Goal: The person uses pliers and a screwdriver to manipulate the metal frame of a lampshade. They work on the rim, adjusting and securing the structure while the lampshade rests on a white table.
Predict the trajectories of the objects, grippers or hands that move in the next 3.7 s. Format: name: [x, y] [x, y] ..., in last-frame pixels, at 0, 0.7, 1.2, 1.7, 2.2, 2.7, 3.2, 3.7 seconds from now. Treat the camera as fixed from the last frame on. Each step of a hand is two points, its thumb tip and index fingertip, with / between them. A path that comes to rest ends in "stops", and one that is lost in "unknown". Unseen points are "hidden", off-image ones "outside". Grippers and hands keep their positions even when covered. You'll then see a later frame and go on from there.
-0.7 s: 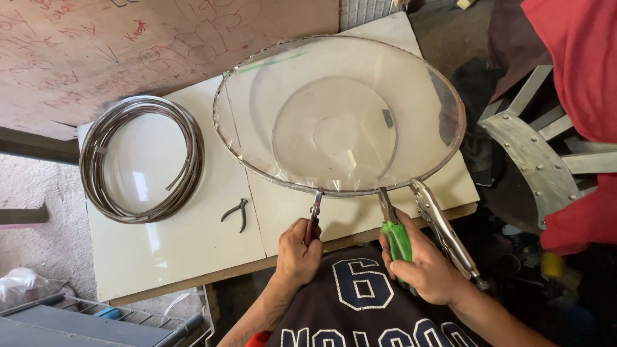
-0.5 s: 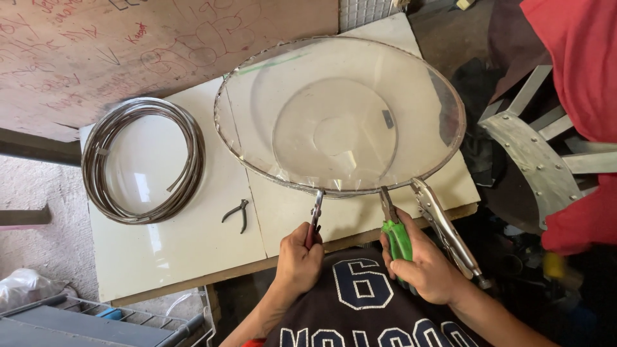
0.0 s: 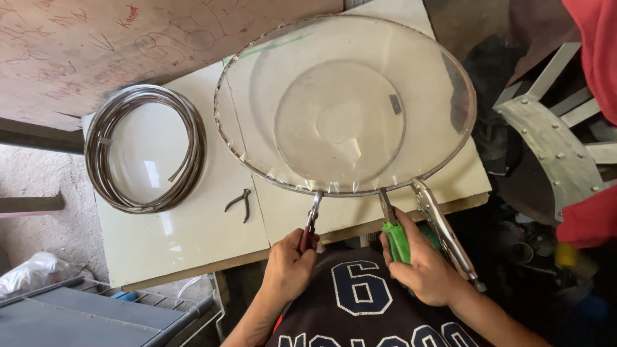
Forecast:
red-handled locking pliers: [310, 225] [311, 237] [316, 241] [311, 242] [309, 242] [326, 244] [334, 241] [334, 240]
green-handled pliers: [395, 236] [386, 240] [386, 239] [385, 240] [386, 240] [383, 243] [376, 238] [375, 237]
left hand: [308, 252]/[316, 252] [305, 256]/[308, 264] [309, 265]/[307, 280] [300, 252]/[312, 260] [302, 245]/[307, 256] [321, 249]/[325, 259] [333, 248]/[336, 258] [332, 247]/[333, 258]
right hand: [392, 264]/[392, 209] [384, 266]/[383, 216] [383, 263]/[384, 217] [382, 265]/[380, 219] [383, 264]/[383, 217] [386, 269]/[376, 217] [376, 258]/[362, 219] [375, 260]/[365, 218]

